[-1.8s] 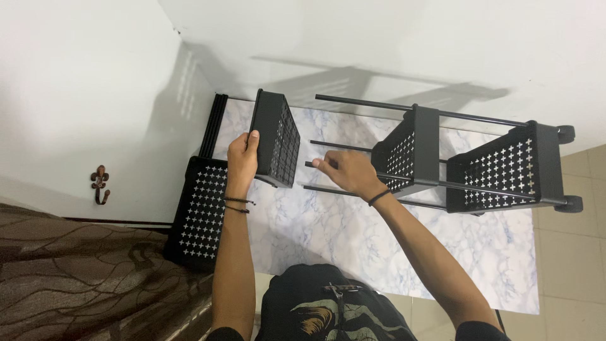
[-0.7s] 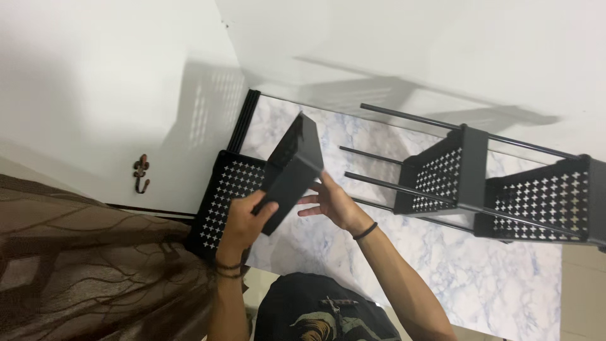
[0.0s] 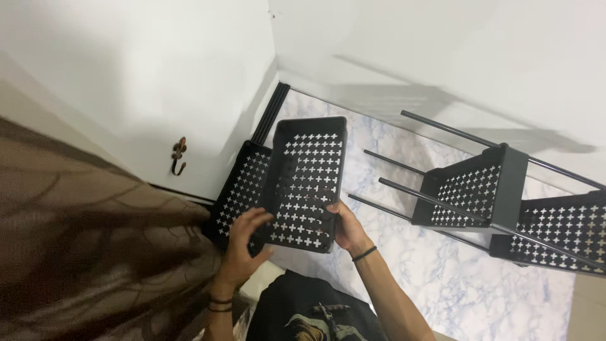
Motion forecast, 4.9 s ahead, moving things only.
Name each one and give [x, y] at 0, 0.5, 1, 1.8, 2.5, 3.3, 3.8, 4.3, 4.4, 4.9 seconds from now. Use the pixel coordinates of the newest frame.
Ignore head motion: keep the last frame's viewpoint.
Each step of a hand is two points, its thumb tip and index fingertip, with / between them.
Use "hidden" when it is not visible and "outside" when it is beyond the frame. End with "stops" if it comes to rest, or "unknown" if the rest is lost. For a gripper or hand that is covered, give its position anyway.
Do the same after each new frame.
black perforated plastic basket: [305, 185] [319, 213] [303, 216] [263, 194] [264, 195] [265, 194] [277, 195] stops
left hand: [274, 250]/[268, 218] [279, 252]/[265, 238] [257, 248]/[240, 241] [225, 228]/[216, 228] [227, 229]/[219, 228] [232, 227]/[225, 229] [243, 228]/[239, 229] stops
right hand: [330, 207]/[318, 194] [339, 237]/[332, 219] [316, 247]/[317, 233] [280, 224]/[280, 210] [282, 222]/[286, 208] [285, 222]/[289, 206] [297, 221]/[301, 206] stops

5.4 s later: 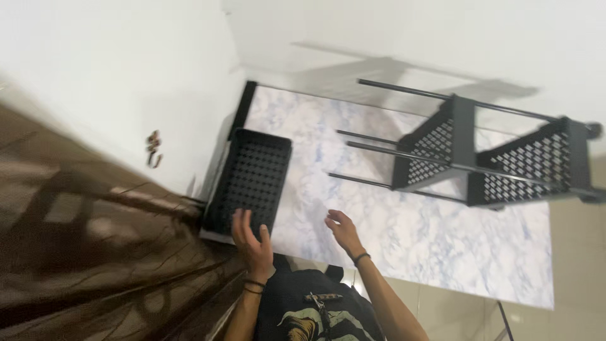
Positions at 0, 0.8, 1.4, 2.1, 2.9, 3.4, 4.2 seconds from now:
black metal rod: [399, 153] [399, 153] [380, 153] [392, 148] [380, 153] [384, 152] [388, 151]
left hand: [264, 225]/[248, 211] [413, 168]/[419, 149] [423, 168]/[403, 170] [422, 170]/[416, 158] [412, 164]/[388, 166] [411, 172]/[397, 165] [417, 172]/[399, 164]
right hand: [328, 220]/[331, 212] [423, 176]/[455, 133] [416, 175]/[442, 133] [418, 173]/[446, 132] stops

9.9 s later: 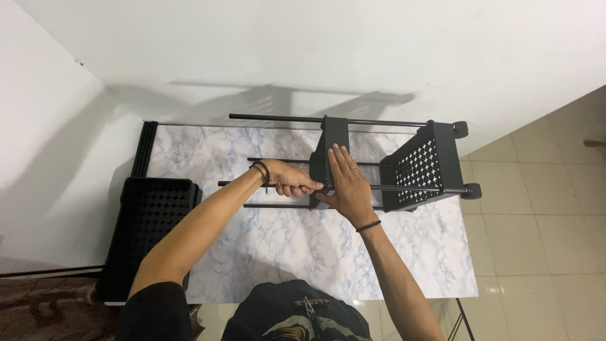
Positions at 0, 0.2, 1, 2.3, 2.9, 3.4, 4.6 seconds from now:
black metal rod: [269, 185] [268, 186] [268, 188] [264, 191] [265, 185] [261, 189] [255, 201]
left hand: [321, 185]/[298, 187] [322, 191]/[306, 190] [323, 193]/[309, 195] [320, 192]/[306, 197] [311, 193]/[297, 187] [303, 187]/[280, 194] [256, 207]/[261, 205]
right hand: [319, 197]/[331, 149] [317, 193]/[330, 148] [317, 196]/[329, 149] [316, 196]/[328, 150] [318, 198]/[329, 150] [320, 197]/[331, 149] [295, 179]/[294, 178]

